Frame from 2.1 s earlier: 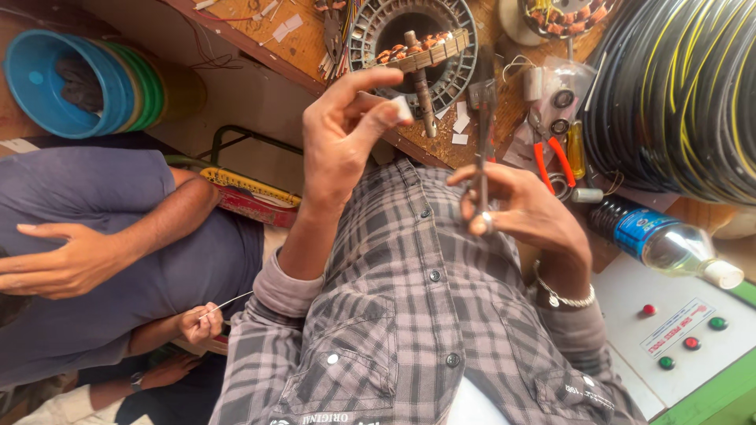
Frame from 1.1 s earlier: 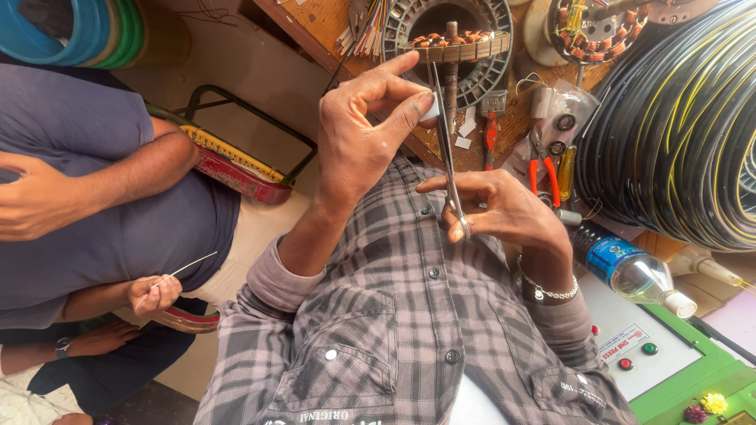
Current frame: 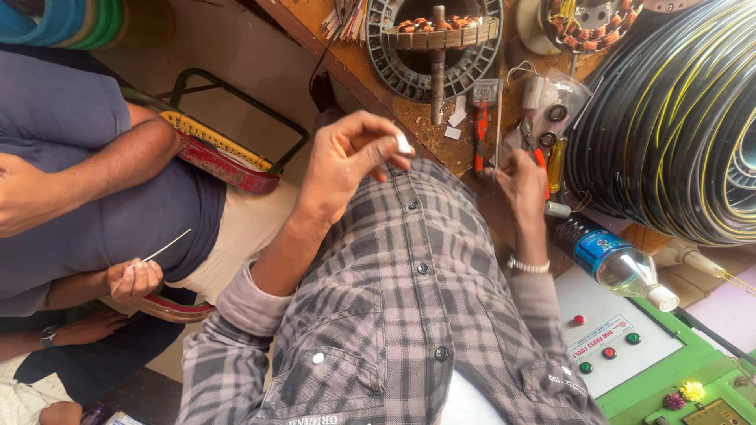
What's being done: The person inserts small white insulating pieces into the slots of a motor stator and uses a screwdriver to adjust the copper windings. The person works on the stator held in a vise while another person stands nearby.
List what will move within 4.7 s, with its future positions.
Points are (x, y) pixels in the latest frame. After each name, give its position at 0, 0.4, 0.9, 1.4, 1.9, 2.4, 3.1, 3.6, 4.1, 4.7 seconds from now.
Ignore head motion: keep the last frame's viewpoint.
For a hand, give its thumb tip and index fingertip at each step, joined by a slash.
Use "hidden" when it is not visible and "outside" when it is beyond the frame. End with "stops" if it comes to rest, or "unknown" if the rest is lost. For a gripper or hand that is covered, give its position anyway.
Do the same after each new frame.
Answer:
metal scissors: (497, 137) (506, 120) stops
small white insulating piece: (403, 144) (428, 167) (415, 166) (413, 163) (422, 148) (427, 147) (401, 177) (402, 165) hidden hidden
left hand: (394, 140)/(398, 131) (416, 163)/(419, 156) (407, 165)/(407, 158) (407, 161)/(405, 158) (421, 159)/(414, 141) (424, 150)/(420, 144) (392, 178)/(393, 173) (400, 177)/(390, 169) (410, 173)/(396, 166) (409, 169)/(399, 160)
right hand: (487, 169)/(505, 161) (455, 165)/(451, 140) (415, 168)/(422, 162) (418, 167)/(422, 155) (430, 151)/(428, 143) (427, 148)/(439, 137) (397, 179)/(406, 175) (413, 163)/(413, 151) (429, 150)/(430, 138) (432, 147)/(433, 137)

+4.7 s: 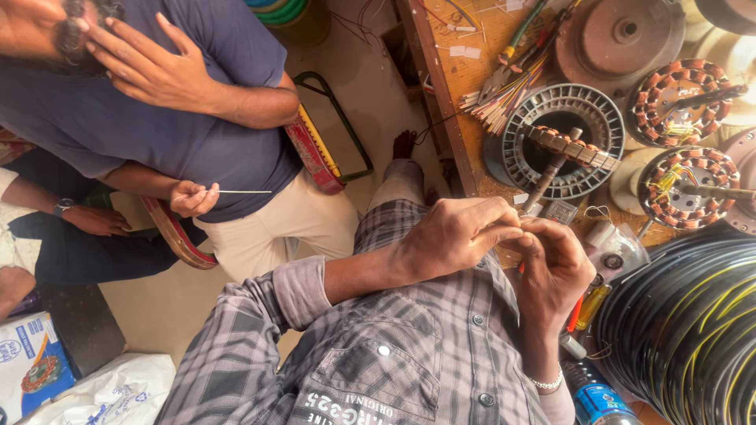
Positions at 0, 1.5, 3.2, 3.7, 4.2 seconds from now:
copper-wound stator with shaft: (569, 146) (569, 146) hidden (546, 158) (558, 160)
left hand: (517, 235)/(512, 224) (534, 257)/(530, 248) unknown
right hand: (524, 232)/(528, 225) (508, 249)/(516, 245) (596, 221)/(602, 221) (581, 185)/(589, 186) (565, 180)/(578, 181)

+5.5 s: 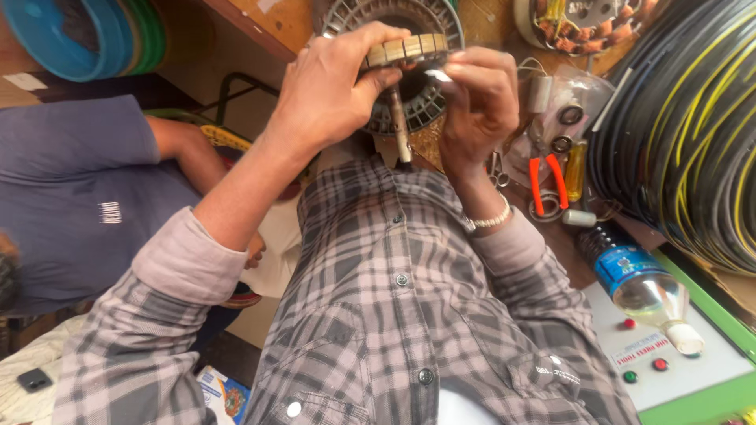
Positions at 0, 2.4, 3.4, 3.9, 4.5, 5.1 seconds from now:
small white insulating piece: (438, 76) hidden hidden hidden (348, 104) (352, 102)
copper-wound stator with shaft: (404, 52) (377, 39) (373, 47) (380, 52) (322, 95) (327, 94)
left hand: (397, 74)/(404, 33) (395, 54)/(379, 33) (393, 57)/(377, 40) (394, 58)/(389, 39) (356, 115)/(302, 54) (350, 104)/(327, 70)
right hand: (440, 73)/(455, 70) (398, 56)/(387, 54) (394, 58)/(381, 61) (399, 68)/(398, 68) (352, 110)/(354, 49) (341, 114)/(357, 44)

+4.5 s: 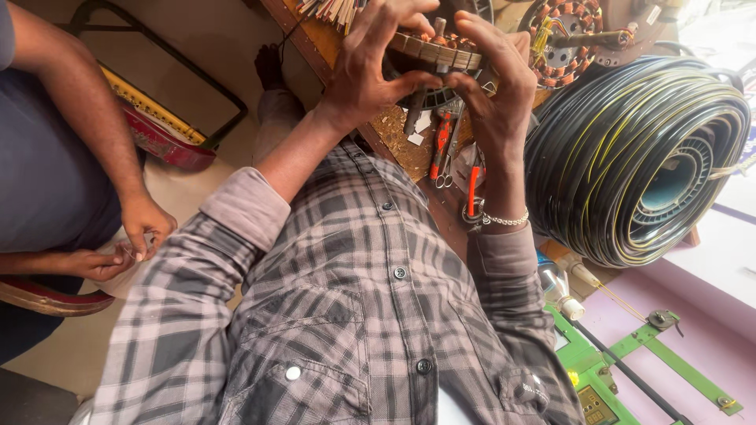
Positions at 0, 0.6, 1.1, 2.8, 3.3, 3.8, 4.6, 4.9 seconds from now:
copper-wound stator with shaft: (433, 51) (443, 52) (442, 53) (451, 56) (445, 64) (458, 41) (449, 49) (446, 65)
left hand: (448, 84)/(434, 3) (448, 71)/(440, 30) (454, 80)/(446, 34) (454, 77)/(461, 40) (433, 86)/(437, 44) (455, 63)/(471, 15) (457, 72)/(463, 35) (442, 94)/(451, 55)
right hand: (436, 79)/(464, 22) (438, 77)/(475, 19) (447, 70)/(465, 32) (451, 66)/(481, 28) (455, 77)/(485, 51) (475, 101)/(476, 58) (447, 78)/(462, 65) (464, 103)/(508, 73)

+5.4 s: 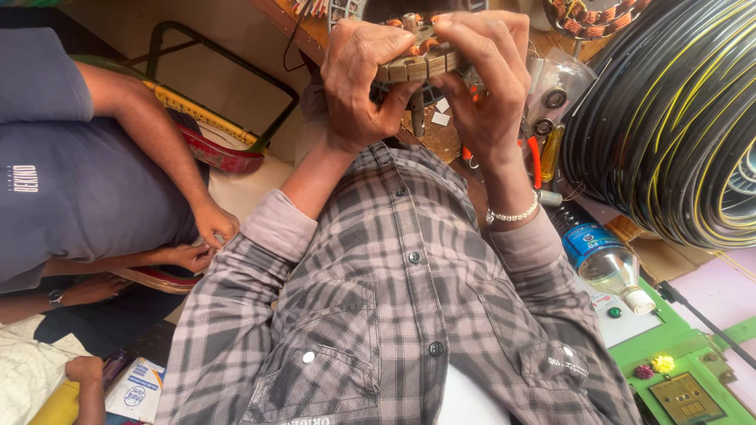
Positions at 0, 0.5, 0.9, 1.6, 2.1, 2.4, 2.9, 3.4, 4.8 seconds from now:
copper-wound stator with shaft: (415, 57) (415, 59) (413, 50) (420, 40) (411, 40) (427, 41) (459, 45) (456, 39) (441, 31)
green-handled screwdriver: hidden hidden hidden outside outside outside hidden hidden (476, 58)
left hand: (427, 77)/(407, 38) (424, 82)/(411, 50) (420, 80)/(392, 36) (416, 76)/(420, 50) (414, 70)/(429, 43) (423, 60)/(435, 34) (435, 65)/(451, 28) (449, 62)/(445, 25) (443, 54)/(445, 18)
right hand: (421, 70)/(443, 27) (452, 84)/(452, 45) (473, 20)/outside (531, 16)/(510, 22) outside/(437, 1) outside/(473, 7) (506, 100)/(497, 104) (485, 20)/(480, 3) (497, 74)/(484, 53)

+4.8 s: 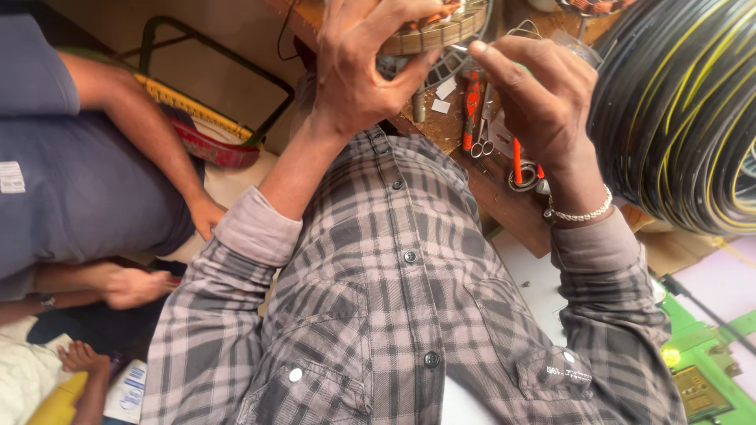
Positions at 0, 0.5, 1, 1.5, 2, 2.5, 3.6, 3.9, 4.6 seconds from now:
copper-wound stator with shaft: (430, 24) (428, 25) (439, 26) (443, 31) (448, 33) (444, 26) (444, 33) (450, 34) (457, 34)
green-handled screwdriver: (470, 51) (472, 46) (480, 92) (457, 94) (461, 92) (463, 106) (470, 126) (473, 125) (487, 120)
left hand: (434, 48)/(433, 9) (434, 46)/(431, 12) (438, 57)/(443, 11) (447, 55)/(452, 14) (458, 46)/(447, 24) (454, 54)/(451, 19) (456, 68)/(445, 25) (460, 68)/(451, 26) (462, 66)/(463, 25)
right hand: (493, 67)/(478, 47) (515, 65)/(478, 46) (470, 94)/(471, 65) (461, 105)/(463, 72) (463, 106)/(467, 67) (461, 110)/(469, 77) (453, 122)/(473, 91) (454, 121)/(474, 88) (467, 113)/(484, 79)

